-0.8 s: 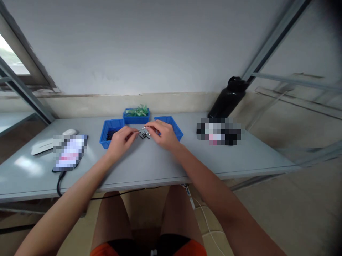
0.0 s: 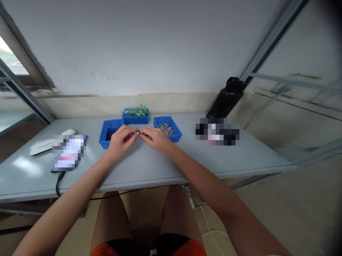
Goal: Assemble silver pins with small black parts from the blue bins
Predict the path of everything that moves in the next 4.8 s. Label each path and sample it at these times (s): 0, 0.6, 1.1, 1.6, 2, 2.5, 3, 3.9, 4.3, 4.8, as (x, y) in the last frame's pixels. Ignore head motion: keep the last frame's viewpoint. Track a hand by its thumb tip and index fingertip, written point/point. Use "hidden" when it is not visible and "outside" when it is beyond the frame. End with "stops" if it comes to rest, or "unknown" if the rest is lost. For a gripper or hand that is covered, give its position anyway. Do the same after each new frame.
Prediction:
silver pin: (138, 132) (140, 132) (140, 132) (141, 131) (141, 131) (149, 134) stops
left hand: (136, 134)/(138, 133) (137, 136)/(137, 135) (137, 134)/(137, 134) (134, 132)/(137, 134) (133, 132)/(135, 134) (131, 130)/(132, 133) (133, 131)/(135, 132) (132, 143)/(129, 145) (130, 140)/(132, 141) (134, 140)/(135, 140)
right hand: (140, 135)/(136, 137) (142, 132)/(139, 130) (143, 131)/(142, 133) (145, 130)/(144, 132) (144, 130)/(143, 131) (156, 127)/(148, 129) (150, 132)/(142, 134) (154, 123)/(150, 121) (144, 134)/(139, 133) (140, 153)/(136, 151)

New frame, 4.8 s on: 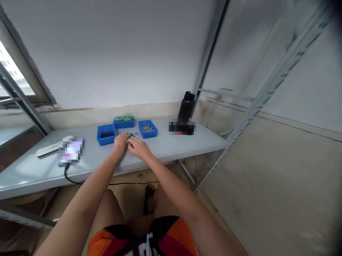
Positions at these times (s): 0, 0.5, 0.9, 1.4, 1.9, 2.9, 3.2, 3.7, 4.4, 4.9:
left hand: (124, 138)/(126, 139) (121, 139)/(123, 139) (125, 143)/(126, 142) (127, 143)/(129, 143) (127, 143)/(129, 142) (127, 143)/(127, 142) (128, 145)/(128, 144) (128, 147)/(128, 145) (126, 146)/(128, 145) (127, 144)/(129, 143)

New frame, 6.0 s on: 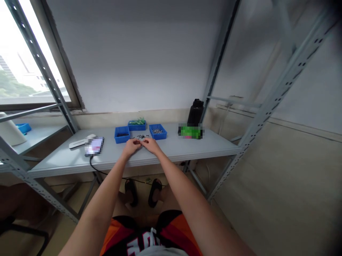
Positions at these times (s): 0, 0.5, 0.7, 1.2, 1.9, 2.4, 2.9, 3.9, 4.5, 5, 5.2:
left hand: (141, 144)/(141, 144) (142, 144)/(142, 144) (141, 143)/(142, 143) (139, 142)/(141, 142) (140, 141)/(141, 142) (137, 139)/(138, 139) (125, 135)/(125, 137) (133, 143)/(133, 144) (138, 142)/(140, 143) stops

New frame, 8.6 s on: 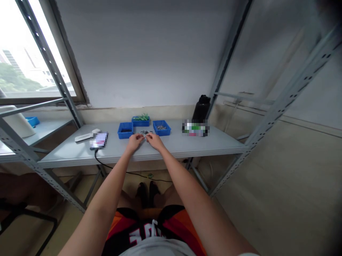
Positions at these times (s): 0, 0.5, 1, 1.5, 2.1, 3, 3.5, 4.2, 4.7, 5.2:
left hand: (143, 138)/(144, 137) (142, 135)/(143, 137) (141, 135)/(142, 138) (141, 135)/(141, 138) (140, 134)/(142, 137) (139, 136)/(140, 134) (136, 136)/(137, 134) (136, 136)/(138, 134) (140, 137)/(142, 136) (141, 137)/(143, 138)
right hand: (146, 137)/(145, 139) (147, 136)/(146, 138) (150, 139)/(146, 138) (150, 139)/(144, 139) (150, 139)/(144, 139) (152, 134)/(151, 127) (147, 139)/(147, 135) (148, 137)/(148, 137) (146, 136)/(143, 135) (145, 136)/(144, 135)

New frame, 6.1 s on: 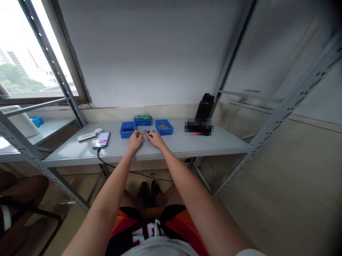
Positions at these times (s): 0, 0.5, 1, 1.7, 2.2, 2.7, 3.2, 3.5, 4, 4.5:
silver pin: (147, 135) (146, 135) (147, 135) (146, 135) (146, 136) (146, 136) (147, 134) (147, 135) (142, 145) (147, 135)
left hand: (141, 134)/(142, 134) (145, 137)/(144, 134) (145, 137)/(145, 135) (143, 135)/(144, 134) (145, 138)/(145, 138) (146, 139)/(146, 138) (145, 138)/(147, 138) (144, 140)/(147, 140) (135, 134)/(137, 131) (140, 136)/(143, 135)
right hand: (146, 135)/(146, 139) (146, 134)/(146, 139) (147, 134)/(147, 138) (145, 135)/(146, 138) (146, 136)/(145, 139) (147, 137)/(146, 140) (147, 135)/(146, 136) (148, 136)/(147, 138) (142, 143)/(142, 142) (147, 136)/(146, 138)

